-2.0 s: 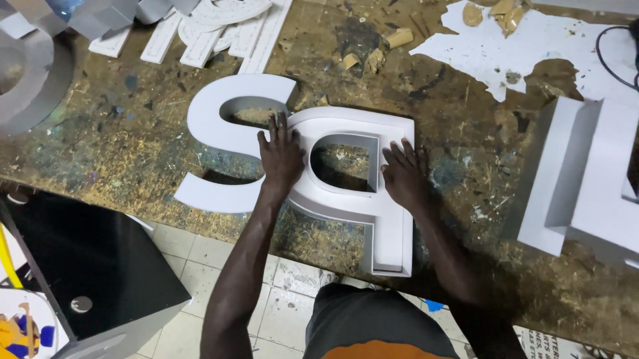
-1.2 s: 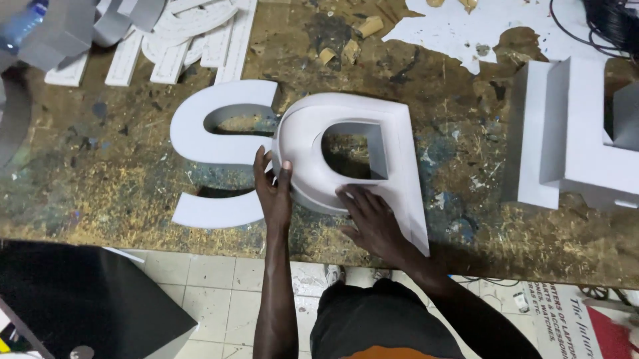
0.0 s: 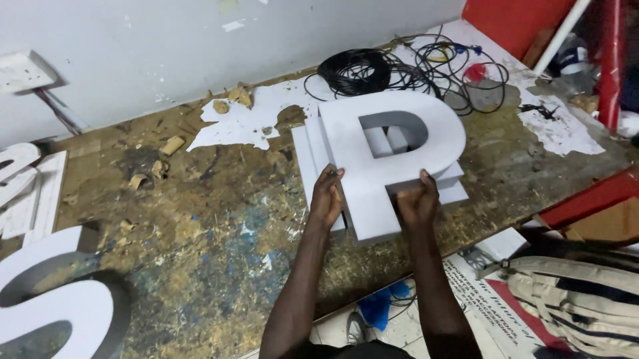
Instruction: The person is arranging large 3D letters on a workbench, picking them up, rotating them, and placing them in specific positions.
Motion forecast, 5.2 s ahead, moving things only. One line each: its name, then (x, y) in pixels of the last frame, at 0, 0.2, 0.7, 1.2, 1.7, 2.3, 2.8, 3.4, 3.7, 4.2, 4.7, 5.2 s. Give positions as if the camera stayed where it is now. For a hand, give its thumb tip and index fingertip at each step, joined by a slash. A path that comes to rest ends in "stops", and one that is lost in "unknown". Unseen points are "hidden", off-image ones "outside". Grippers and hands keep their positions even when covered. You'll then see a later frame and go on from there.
white 3D letter S: (50, 302) (50, 302) (50, 302) (50, 302) (50, 302) (66, 299) (66, 301) (70, 258) (139, 255) (141, 262) (145, 261) (162, 264)
left hand: (341, 172)/(336, 165) (343, 158)/(338, 154) (341, 152)/(320, 131) (271, 208)/(272, 197) (129, 303)/(129, 298) outside outside outside (130, 352)/(125, 321) (88, 311)/(73, 303) (94, 270)/(97, 256) (69, 225)/(68, 216)
right hand: (426, 168)/(418, 160) (425, 154)/(419, 152) (423, 178)/(438, 170) (285, 221)/(285, 212) (123, 312)/(122, 305) outside outside (64, 350)/(58, 311) (177, 282)/(178, 270) (138, 316)/(130, 306) (124, 278)/(116, 269) (137, 217)/(133, 210)

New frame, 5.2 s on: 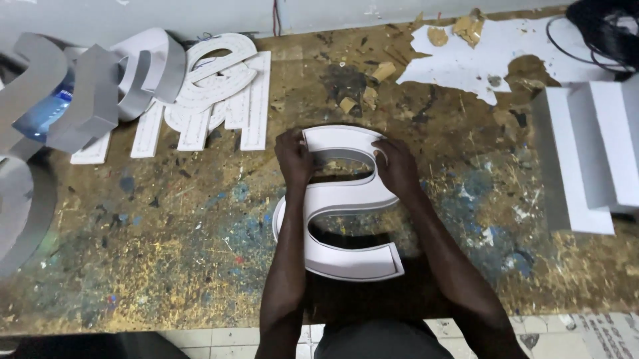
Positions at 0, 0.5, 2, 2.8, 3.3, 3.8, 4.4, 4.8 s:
white 3D letter S: (341, 197) (343, 201) (339, 208) (337, 214) (339, 217) (340, 214) (343, 212) (349, 215)
left hand: (300, 141)/(300, 132) (314, 144)/(307, 132) (347, 130)/(329, 130) (330, 124)/(328, 133) (313, 169)/(316, 133) (330, 159)/(325, 128) (317, 137)/(320, 131) (334, 148)/(329, 135)
right hand: (376, 153)/(372, 143) (381, 137)/(383, 123) (374, 126)/(374, 127) (343, 169)/(341, 134) (341, 172)/(328, 137) (328, 163)/(322, 131) (383, 154)/(381, 147) (352, 139)/(351, 134)

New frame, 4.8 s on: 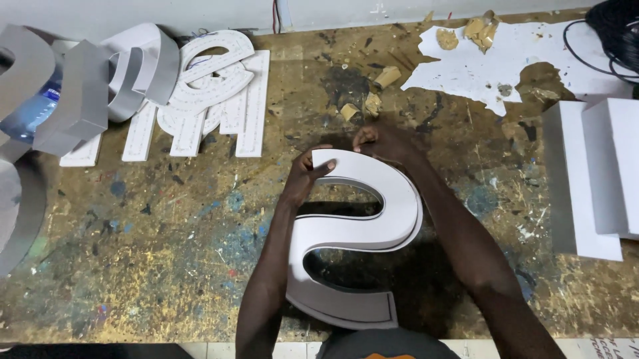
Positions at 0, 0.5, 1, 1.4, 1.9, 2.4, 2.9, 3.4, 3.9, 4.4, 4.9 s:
white 3D letter S: (349, 234) (348, 234) (347, 230) (339, 238) stops
left hand: (337, 165)/(332, 148) (336, 157)/(331, 149) (374, 153)/(366, 151) (361, 144)/(356, 151) (365, 163)/(366, 156) (362, 144)/(360, 135) (352, 146)/(351, 143) (345, 173)/(347, 148) (353, 186)/(356, 135) (350, 182)/(350, 131) (354, 190)/(353, 162)
right hand: (356, 152)/(355, 146) (386, 164)/(381, 161) (353, 131)/(354, 123) (401, 213)/(407, 175) (383, 140)/(381, 138) (377, 130)/(379, 121) (359, 157)/(354, 151) (360, 155)/(350, 163) (347, 162)/(350, 167) (343, 180)/(353, 168) (355, 168)/(358, 166)

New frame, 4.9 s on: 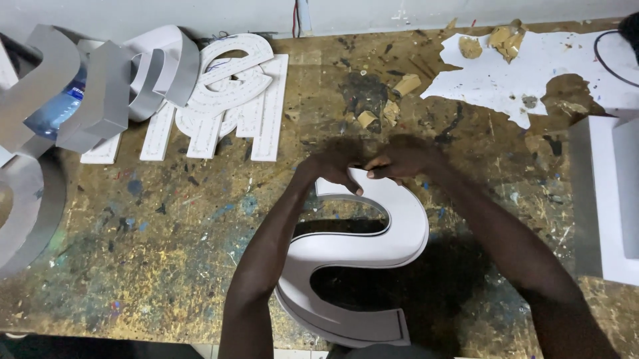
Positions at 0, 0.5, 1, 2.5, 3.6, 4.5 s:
white 3D letter S: (351, 250) (350, 252) (352, 250) (353, 244) (354, 247) (391, 229)
left hand: (366, 199)/(365, 170) (368, 196)/(364, 139) (363, 202)/(362, 167) (360, 180)/(353, 161) (331, 204)/(326, 184) (368, 250)/(370, 242)
right hand: (368, 176)/(371, 174) (367, 174)/(359, 162) (367, 175)/(363, 171) (375, 167)/(381, 155) (408, 211)/(423, 185) (484, 221)/(450, 211)

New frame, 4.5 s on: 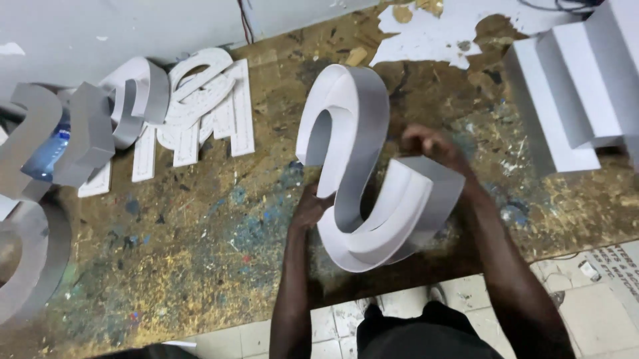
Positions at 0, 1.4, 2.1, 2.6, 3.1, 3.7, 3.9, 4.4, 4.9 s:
white 3D letter S: (361, 175) outside outside outside outside outside outside stops
left hand: (345, 196)/(344, 189) outside outside outside outside (634, 105)/(626, 96) (632, 131)/(621, 120) outside outside
right hand: (427, 135)/(403, 140) outside outside outside outside outside outside outside outside

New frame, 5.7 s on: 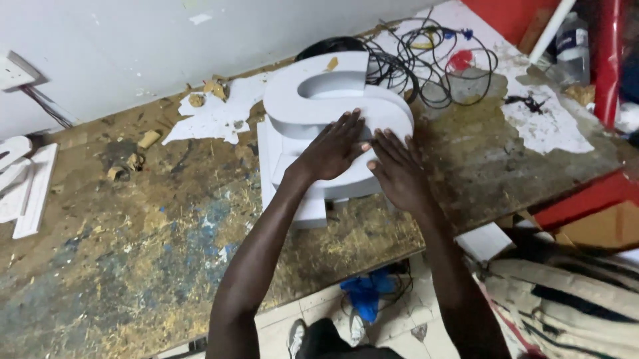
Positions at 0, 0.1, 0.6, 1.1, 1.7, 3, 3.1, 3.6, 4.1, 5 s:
scrap of brown tape: (332, 64) (332, 64) (332, 64) (332, 64) (339, 26) hidden hidden hidden (93, 332) outside
left hand: (372, 146)/(365, 121) (345, 140)/(337, 113) (301, 99)/(305, 84) (296, 74)/(284, 65) (321, 80)/(317, 63) (244, 78)/(258, 71) (239, 117)/(262, 95) (217, 252)/(238, 242) (98, 339)/(95, 322) outside
right hand: (365, 166)/(371, 140) (367, 165)/(372, 140) (301, 117)/(298, 94) (344, 85)/(344, 61) (342, 26)/(338, 25) (335, 80)/(326, 78) (282, 127)/(265, 114) (230, 257)/(204, 247) (89, 329)/(82, 329) outside

